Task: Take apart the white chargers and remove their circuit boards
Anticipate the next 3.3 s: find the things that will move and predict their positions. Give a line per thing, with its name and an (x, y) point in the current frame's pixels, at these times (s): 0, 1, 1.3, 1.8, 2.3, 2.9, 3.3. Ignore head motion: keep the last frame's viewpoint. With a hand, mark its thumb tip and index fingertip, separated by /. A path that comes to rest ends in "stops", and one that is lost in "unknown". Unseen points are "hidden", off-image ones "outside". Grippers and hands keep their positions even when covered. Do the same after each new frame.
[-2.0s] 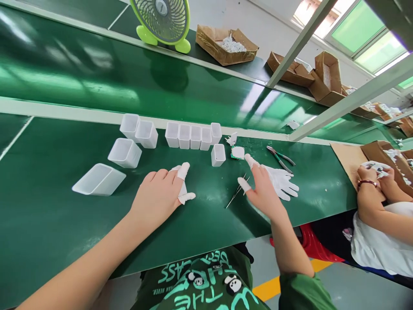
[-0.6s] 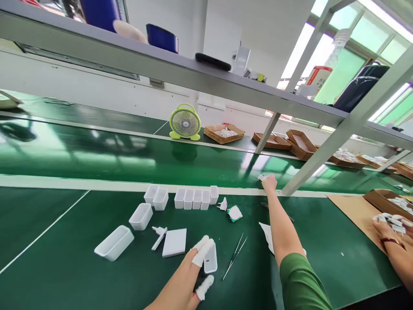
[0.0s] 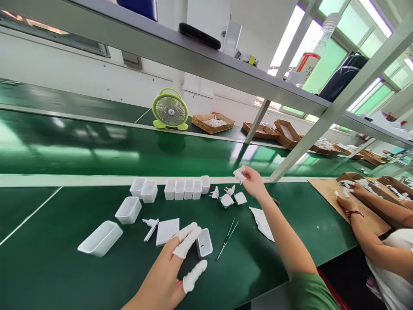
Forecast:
left hand: (192, 257)/(196, 227) (211, 267)/(214, 252) (215, 266)/(218, 265) (204, 266)/(215, 253) (212, 270)/(216, 268) (206, 266)/(208, 278) (205, 255)/(211, 245)
right hand: (232, 174)/(231, 177) (209, 289)/(211, 285) (214, 273)/(212, 279) (208, 276)/(202, 280) (202, 278)/(198, 282) (204, 277)/(201, 283) (208, 258)/(206, 271)

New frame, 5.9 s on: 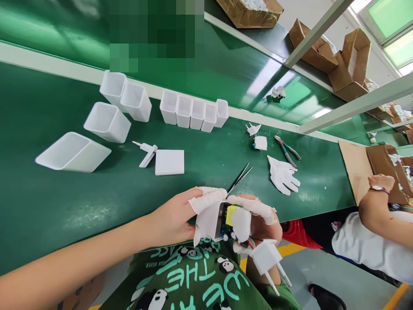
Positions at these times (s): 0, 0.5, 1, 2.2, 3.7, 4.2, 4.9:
white charger shell: (208, 220) (208, 221) (208, 219) (209, 221) (199, 197) (228, 200) (264, 204)
circuit board with white plug: hidden (233, 220) (234, 219) (223, 223) (201, 192) (227, 194) (260, 196)
left hand: (213, 224)/(227, 193) (210, 221)/(225, 191) (206, 215)/(223, 192) (211, 239)/(225, 184) (198, 185)/(214, 173) (196, 195)/(213, 185) (203, 201)/(224, 196)

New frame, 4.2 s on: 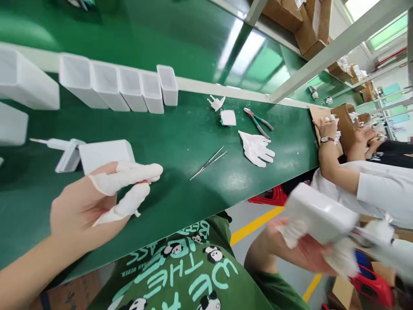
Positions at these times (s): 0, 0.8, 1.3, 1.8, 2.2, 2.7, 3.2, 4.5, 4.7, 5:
white charger shell: (195, 186) (237, 181) (185, 204) (176, 196) (171, 198) (217, 53) (205, 52) stops
white charger shell: (81, 81) (81, 81) (81, 81) (81, 81) (81, 81) (81, 81) (80, 71) (163, 209) (159, 210) (157, 210)
circuit board with white plug: (190, 180) (231, 174) hidden hidden hidden hidden (197, 33) stops
circuit board with white plug: (228, 118) (228, 118) (228, 118) (228, 118) (228, 118) (228, 118) (226, 118) (198, 205) (194, 206) (191, 204)
left hand: (145, 190)/(158, 175) (158, 194)/(177, 183) (168, 228)/(161, 191) unknown

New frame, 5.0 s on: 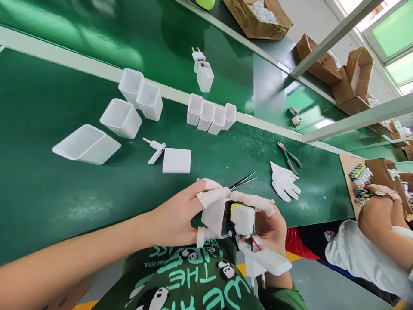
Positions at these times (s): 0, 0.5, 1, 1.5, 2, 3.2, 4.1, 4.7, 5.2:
white charger shell: (216, 215) (214, 217) (214, 216) (215, 215) (218, 224) (210, 196) (269, 210) (269, 205) (266, 203)
circuit board with white plug: (241, 220) (238, 219) (238, 218) (237, 217) (229, 234) (209, 190) (263, 201) (265, 198) (263, 197)
yellow-and-green circuit board with plug: (296, 120) (296, 120) (296, 120) (296, 120) (296, 120) (296, 120) (296, 120) (199, 61) (183, 29)
left hand: (219, 224)/(236, 192) (219, 226)/(235, 191) (218, 224)/(231, 192) (218, 223)/(230, 191) (218, 244)/(238, 194) (202, 181)/(210, 181) (196, 177)/(217, 176) (213, 61)/(203, 51) (195, 45)/(189, 27)
right hand: (238, 244)/(240, 201) (236, 249)/(240, 202) (231, 249)/(237, 200) (229, 240)/(240, 197) (231, 235)/(225, 207) (210, 204)/(217, 191) (265, 216)/(266, 212) (267, 209)/(275, 202) (223, 129)/(234, 117)

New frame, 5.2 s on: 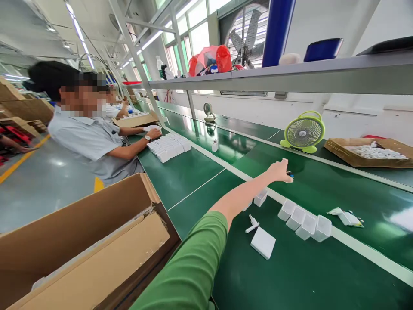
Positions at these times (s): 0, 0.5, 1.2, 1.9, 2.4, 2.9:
circuit board with white plug: outside outside (325, 301) (337, 309) outside outside
yellow-and-green circuit board with plug: (288, 174) (310, 302) (305, 285) stops
left hand: (293, 181)/(291, 173) (301, 309)/(309, 293) outside/(308, 309) outside outside/(312, 309) outside
right hand: (308, 239)/(321, 233) outside outside outside outside outside

